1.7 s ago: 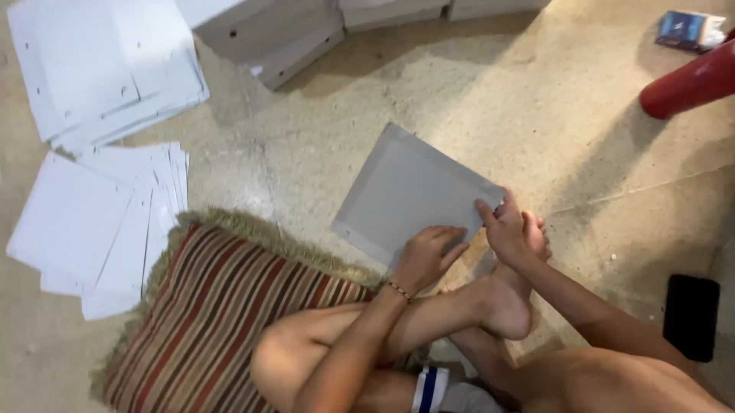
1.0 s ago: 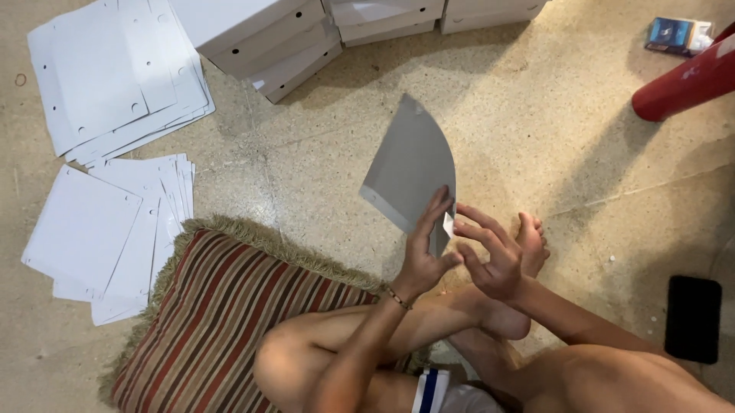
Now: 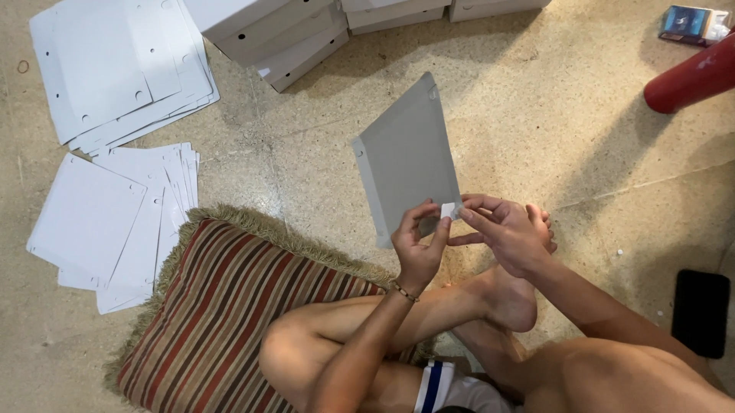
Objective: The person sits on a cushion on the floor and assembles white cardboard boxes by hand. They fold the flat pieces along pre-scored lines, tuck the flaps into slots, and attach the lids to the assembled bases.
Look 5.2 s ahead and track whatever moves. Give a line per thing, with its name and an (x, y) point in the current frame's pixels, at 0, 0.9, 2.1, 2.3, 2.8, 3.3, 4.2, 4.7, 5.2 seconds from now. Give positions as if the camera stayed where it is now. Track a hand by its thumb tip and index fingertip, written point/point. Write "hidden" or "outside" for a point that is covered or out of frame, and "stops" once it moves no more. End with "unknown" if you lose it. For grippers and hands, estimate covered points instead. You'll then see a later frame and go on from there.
small cardboard box lid: (408, 161) (392, 162) (416, 206) (404, 206) (428, 235) (395, 236) (386, 234) (385, 193) (435, 191)
left hand: (451, 220)/(439, 208) (453, 224)/(443, 211) (500, 269)/(496, 263) (449, 229)/(446, 226) (430, 200)/(420, 189) (444, 218)/(438, 210) (444, 224)/(440, 213) (463, 231)/(458, 210) (489, 264)/(480, 266)
right hand: (462, 211)/(457, 215) (453, 214)/(451, 207) (465, 190)/(471, 191) (467, 199)/(461, 188) (459, 217)/(454, 195) (458, 206)/(454, 202) (450, 214)/(448, 203) (459, 239)/(463, 199) (486, 163)/(504, 141)

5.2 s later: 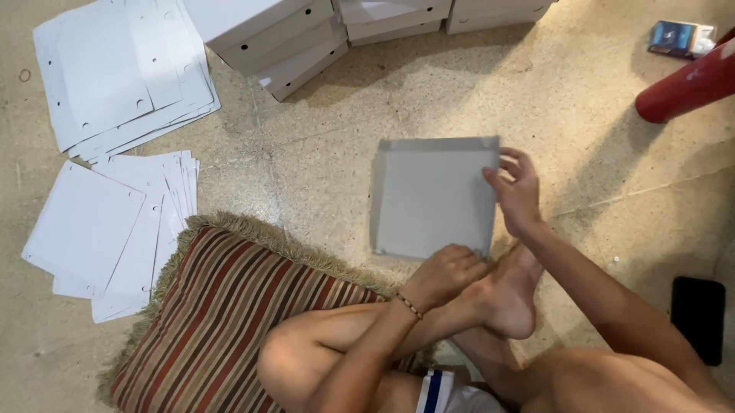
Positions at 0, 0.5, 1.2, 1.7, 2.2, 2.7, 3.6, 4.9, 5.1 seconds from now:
small cardboard box lid: (434, 197) (429, 158) (419, 179) (421, 174) (416, 182) (417, 183) (397, 199) (403, 210) (410, 217)
left hand: (489, 270)/(479, 272) (457, 221)/(456, 191) (473, 243)/(464, 253) (454, 234)/(456, 238) (451, 237)/(454, 237) (455, 242)/(455, 234) (452, 241)/(449, 238) (413, 234)/(430, 222) (390, 219)/(393, 215)
right hand: (484, 171)/(502, 149) (471, 222)/(482, 207) (452, 227)/(469, 219) (466, 233)/(469, 232) (461, 237)/(458, 242) (459, 239)/(463, 243) (457, 242)/(454, 242) (452, 222)/(432, 216) (447, 230)/(428, 221)

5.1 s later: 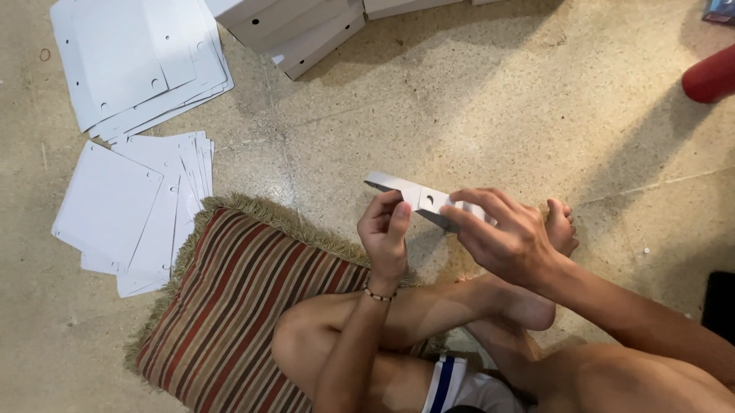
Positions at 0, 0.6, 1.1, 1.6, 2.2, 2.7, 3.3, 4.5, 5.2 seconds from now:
small cardboard box lid: (425, 204) (431, 208) (440, 209) (435, 206) (430, 197) (426, 197) (414, 199) (480, 122) (480, 122)
left hand: (404, 205)/(407, 201) (411, 210)/(408, 205) (425, 213)/(423, 216) (427, 212)/(424, 213) (430, 208)/(425, 208) (424, 211)/(423, 209) (380, 200)/(387, 198) (314, 183)/(290, 171) (230, 154)/(200, 154)
right hand: (464, 219)/(443, 210) (452, 201)/(444, 195) (442, 208)/(438, 200) (444, 208)/(438, 200) (443, 207)/(439, 199) (442, 215)/(433, 205) (412, 282)/(399, 220) (486, 220)/(480, 185) unknown

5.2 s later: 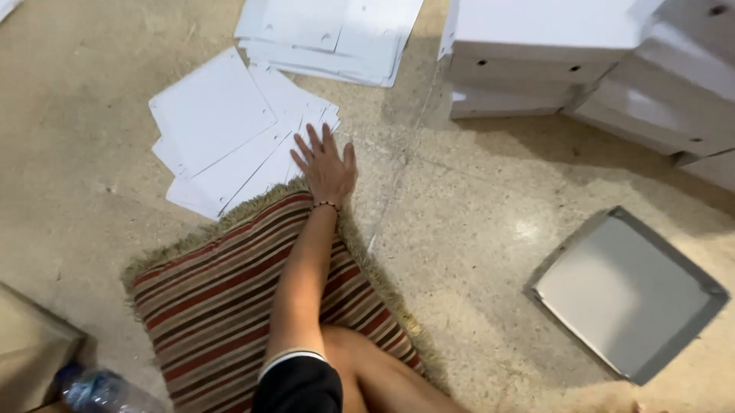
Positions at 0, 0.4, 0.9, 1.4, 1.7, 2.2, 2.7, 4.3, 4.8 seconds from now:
large cardboard box blank with holes: (327, 25) (327, 25) (327, 25) (327, 25) (327, 25) (322, 3) outside hidden outside
left hand: (350, 147)/(323, 128) (356, 154)/(341, 134) (351, 162)/(350, 146) (347, 167)/(352, 156) (348, 169)/(350, 158) (345, 168)/(347, 158) (346, 168)/(348, 158) (358, 179)/(353, 159) (360, 180)/(354, 158)

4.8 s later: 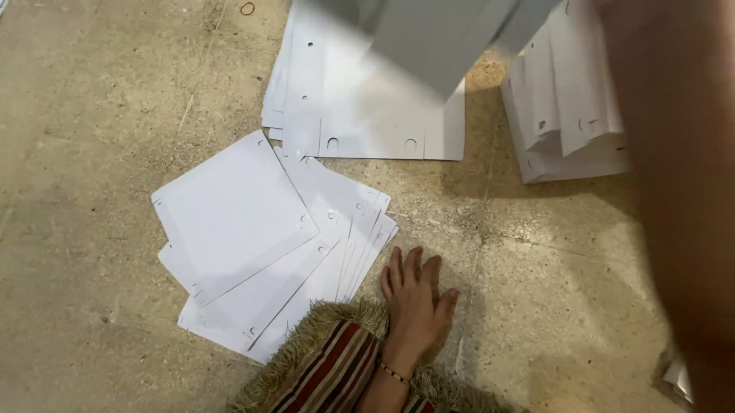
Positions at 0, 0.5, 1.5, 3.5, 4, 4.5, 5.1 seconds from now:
large cardboard box blank with holes: (442, 34) (254, 97) (263, 254) (221, 68) (547, 238) outside (619, 404)
large cardboard box blank with holes: hidden hidden (383, 263) (315, 274) (313, 266) (343, 245) (364, 245)
left hand: (457, 288)/(439, 256) (458, 288)/(432, 252) (469, 290)/(437, 248) (420, 283)/(377, 254) (424, 270)/(373, 238) (420, 263)/(397, 246) outside
right hand: outside/(487, 0) (267, 199)/(255, 217) (328, 328)/(311, 305) (466, 122)/(453, 115) unknown

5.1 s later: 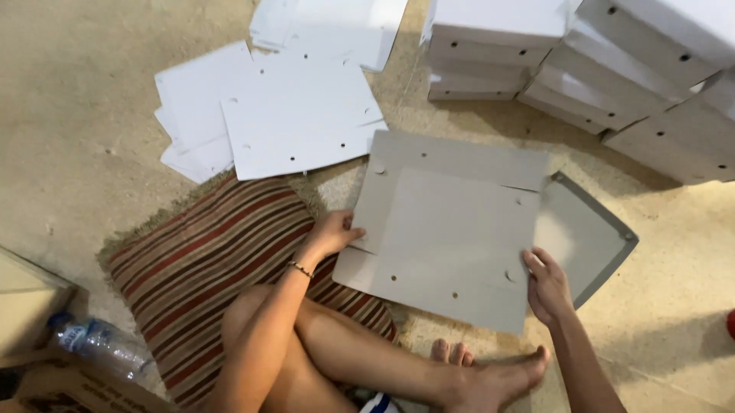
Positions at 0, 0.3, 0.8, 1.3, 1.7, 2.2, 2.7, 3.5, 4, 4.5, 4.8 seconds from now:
small cardboard box lid: (583, 235) (582, 229) (632, 251) (666, 244) stops
large cardboard box blank with holes: (446, 227) (433, 217) (446, 213) (466, 205) (494, 220) (459, 205) (433, 219) (429, 219) (437, 215) (428, 211) (413, 217)
left hand: (369, 230)/(366, 222) (369, 223)/(370, 217) (381, 216)/(383, 204) (399, 223)/(373, 189) (439, 290)/(431, 267) (513, 306)/(513, 268) (471, 237)/(479, 236) (487, 269)/(494, 251) (478, 262)/(495, 235) (481, 252)/(492, 236) (481, 251)/(487, 242)
right hand: (528, 254)/(521, 251) (531, 260)/(533, 251) (590, 284)/(606, 286) (446, 282)/(425, 286) (498, 284)/(496, 284) (510, 279)/(500, 288) (511, 274)/(507, 267) (495, 260)/(497, 260) (492, 263)/(500, 239) (494, 257)/(499, 246) (497, 262)/(496, 249)

